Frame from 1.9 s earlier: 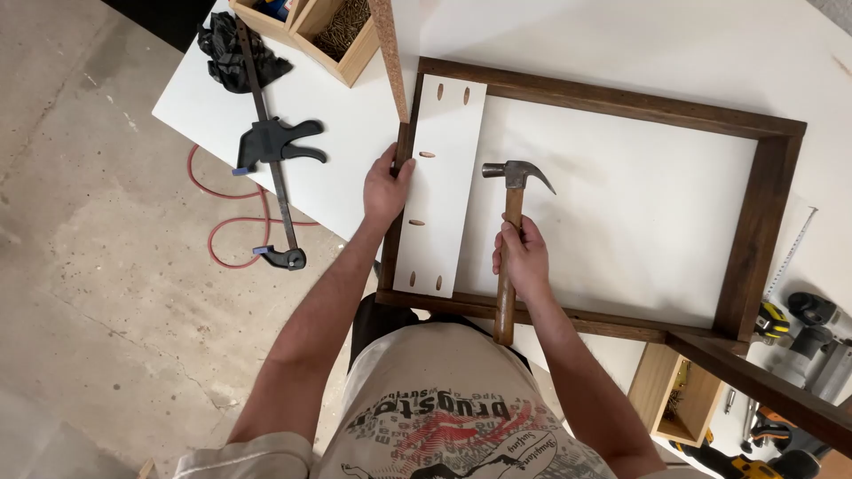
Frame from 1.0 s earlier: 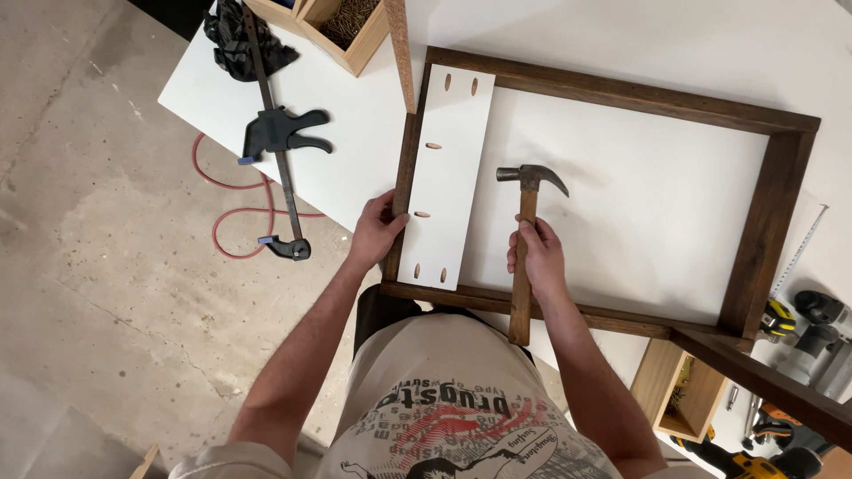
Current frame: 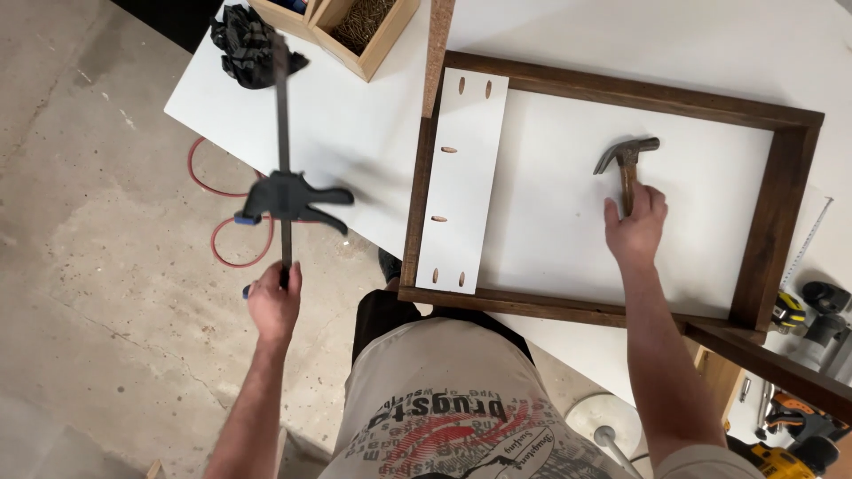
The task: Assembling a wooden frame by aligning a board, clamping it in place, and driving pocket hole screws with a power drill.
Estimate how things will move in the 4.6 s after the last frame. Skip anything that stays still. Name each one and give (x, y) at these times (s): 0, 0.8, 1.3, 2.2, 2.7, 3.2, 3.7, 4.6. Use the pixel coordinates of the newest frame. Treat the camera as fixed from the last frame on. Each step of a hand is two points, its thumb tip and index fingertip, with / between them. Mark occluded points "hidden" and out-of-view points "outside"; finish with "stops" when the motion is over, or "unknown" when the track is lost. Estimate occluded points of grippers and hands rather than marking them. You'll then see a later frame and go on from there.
black bar clamp with blue pads: (284, 196) (529, 263) (534, 223) (518, 191) stops
left hand: (297, 264)/(286, 265) (398, 226)/(366, 189) (400, 175)/(397, 170) (407, 149)/(409, 143) (407, 152)/(410, 146) (410, 152)/(411, 146) (440, 151)/(410, 156) (437, 150)/(411, 153)
right hand: (611, 202)/(635, 183) (565, 260)/(492, 249) (571, 222)/(507, 210) (537, 185)/(496, 195) (513, 190)/(498, 215) stops

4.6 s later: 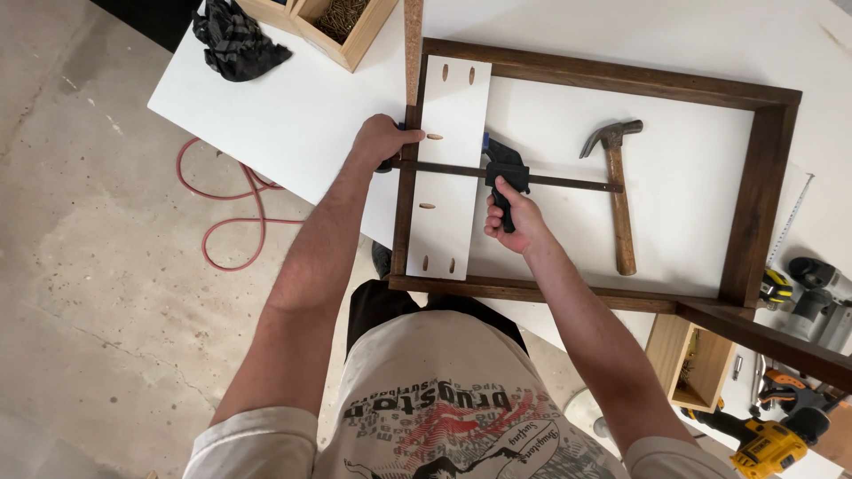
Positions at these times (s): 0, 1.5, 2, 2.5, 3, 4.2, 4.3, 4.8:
yellow cordless drill: (763, 443) (763, 443) (763, 443) (781, 438) outside (612, 373) (614, 342) (596, 151)
small screw: hidden hidden hidden hidden hidden (453, 270) (443, 248) (444, 125)
right hand: (496, 177)/(490, 201) (555, 329)/(551, 327) (684, 408)/(684, 422) (741, 406)/(747, 413) outside (561, 360)/(569, 363) (569, 342)/(573, 338) (566, 168)/(564, 167)

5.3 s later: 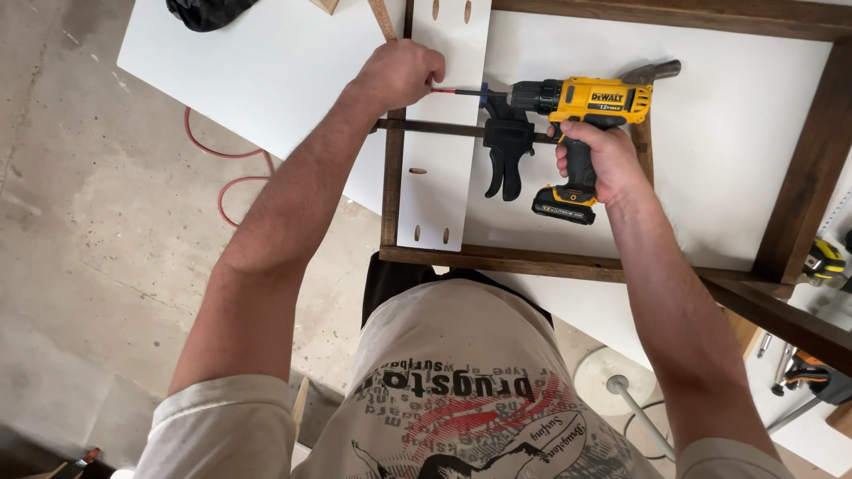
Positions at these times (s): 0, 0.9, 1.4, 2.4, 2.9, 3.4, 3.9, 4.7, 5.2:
yellow cordless drill: (592, 108) (582, 111) (579, 107) (574, 105) (572, 108) (572, 107) (572, 108) (571, 110) (636, 151)
left hand: (417, 81)/(434, 83) (404, 133)/(399, 144) (407, 135)/(395, 137) (406, 136)/(396, 139) (406, 136)/(396, 140) (406, 136)/(397, 141) (406, 137)/(396, 139) (406, 144)/(394, 134) (401, 199)/(384, 165)
right hand: (561, 125)/(555, 127) (551, 129)/(550, 140) (547, 130)/(548, 141) (542, 128)/(543, 139) (539, 131)/(536, 140) (539, 131)/(537, 140) (540, 131)/(540, 142) (538, 127)/(535, 137) (602, 154)/(592, 148)

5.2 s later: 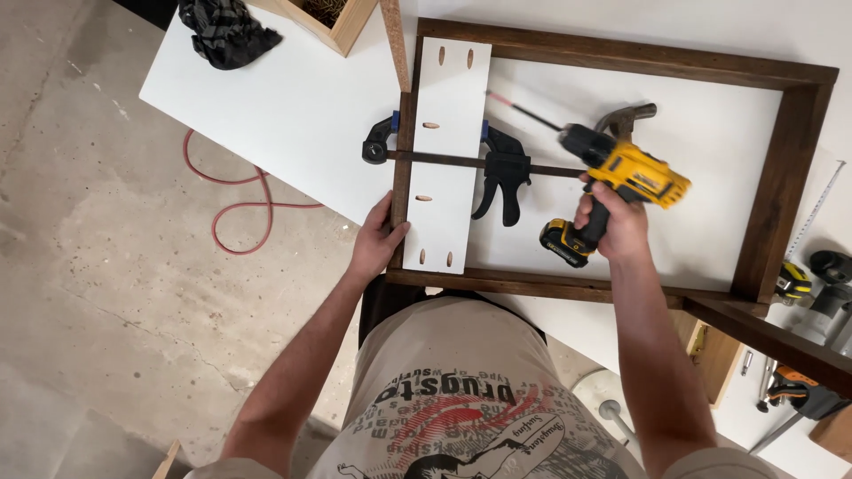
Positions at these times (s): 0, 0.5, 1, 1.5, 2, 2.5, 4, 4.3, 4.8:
claw hammer with wooden handle: (623, 136) (623, 136) (623, 136) (623, 136) (623, 136) (623, 136) (623, 136) (625, 175) (624, 211)
yellow cordless drill: (626, 180) (719, 213) (733, 210) stops
left hand: (406, 222)/(390, 190) (403, 250)/(391, 207) (400, 265)/(391, 222) (404, 269)/(391, 224) (397, 273)/(389, 226) (404, 266)/(388, 225) (408, 226)/(392, 210) (406, 228)/(389, 229) (408, 234)/(396, 246)
right hand: (594, 182)/(584, 176) (692, 196)/(717, 194) (702, 195)/(710, 194) (554, 255)/(556, 252) (453, 276)/(465, 263) (449, 275)/(466, 264) (540, 205)/(549, 203) (608, 202)/(637, 189) (614, 227)/(617, 227)

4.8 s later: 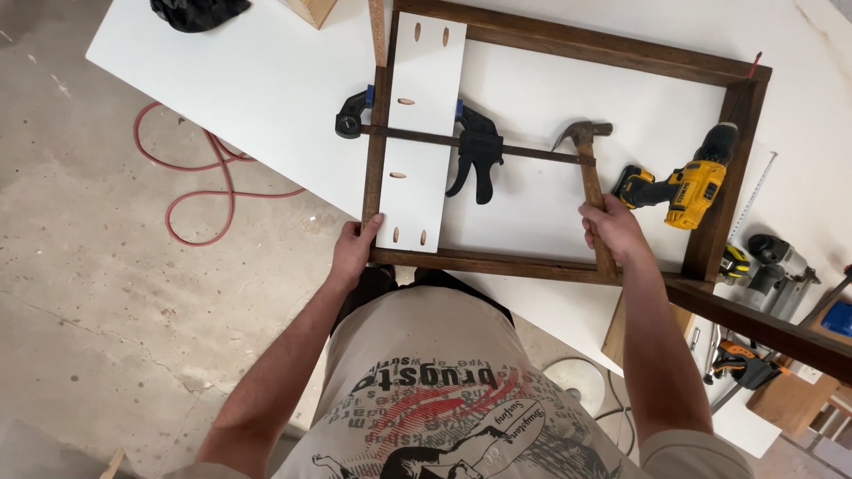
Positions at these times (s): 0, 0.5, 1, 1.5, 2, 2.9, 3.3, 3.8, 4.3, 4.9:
claw hammer with wooden handle: (591, 190) (559, 220) (534, 225) (522, 220) (486, 229) (479, 211) (478, 215) (475, 218) (488, 213) (514, 206)
left hand: (382, 212)/(369, 226) (381, 212)/(372, 232) (382, 211)/(372, 231) (386, 211)/(366, 232) (385, 209)/(372, 232) (384, 193)/(370, 226) (382, 193)/(369, 227) (381, 193)/(368, 226) (382, 199)/(367, 226) (383, 213)/(367, 225)
right hand: (582, 207)/(584, 209) (561, 248)/(561, 242) (536, 247)/(541, 228) (532, 242)/(528, 223) (502, 238)/(488, 224) (493, 223)/(476, 204) (491, 226)/(470, 201) (491, 229)/(471, 208) (508, 231)/(501, 220) (523, 222)/(529, 208)

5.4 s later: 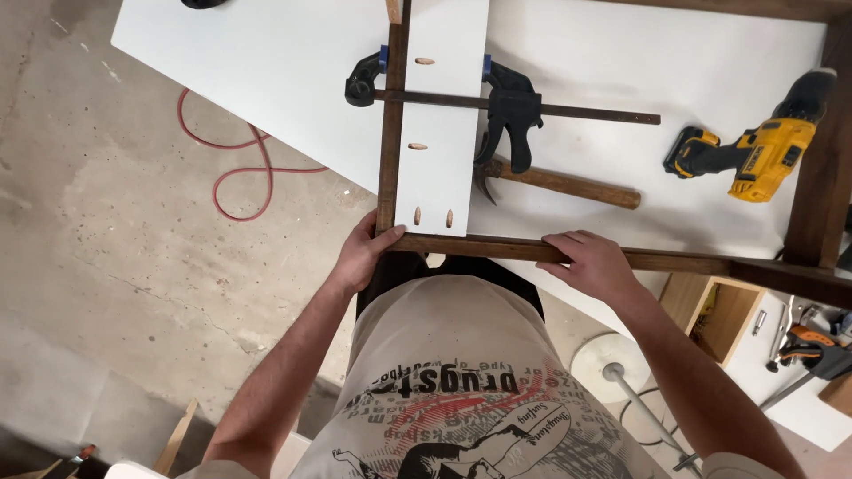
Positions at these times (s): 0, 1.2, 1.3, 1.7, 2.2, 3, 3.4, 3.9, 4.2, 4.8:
left hand: (410, 226)/(393, 205) (401, 208)/(393, 211) (401, 204)/(393, 210) (405, 192)/(392, 211) (415, 173)/(409, 138) (401, 219)/(402, 197) (396, 245)/(399, 228) (393, 246)/(399, 231) (391, 245)/(395, 230) (400, 218)/(378, 198)
right hand: (543, 263)/(544, 239) (532, 254)/(533, 234) (531, 254)/(533, 234) (532, 255)/(533, 235) (528, 256)/(532, 231) (417, 201)/(409, 172) (408, 207)/(393, 174) (402, 135)/(403, 98) (404, 72)/(401, 37) (405, 110)/(400, 79)

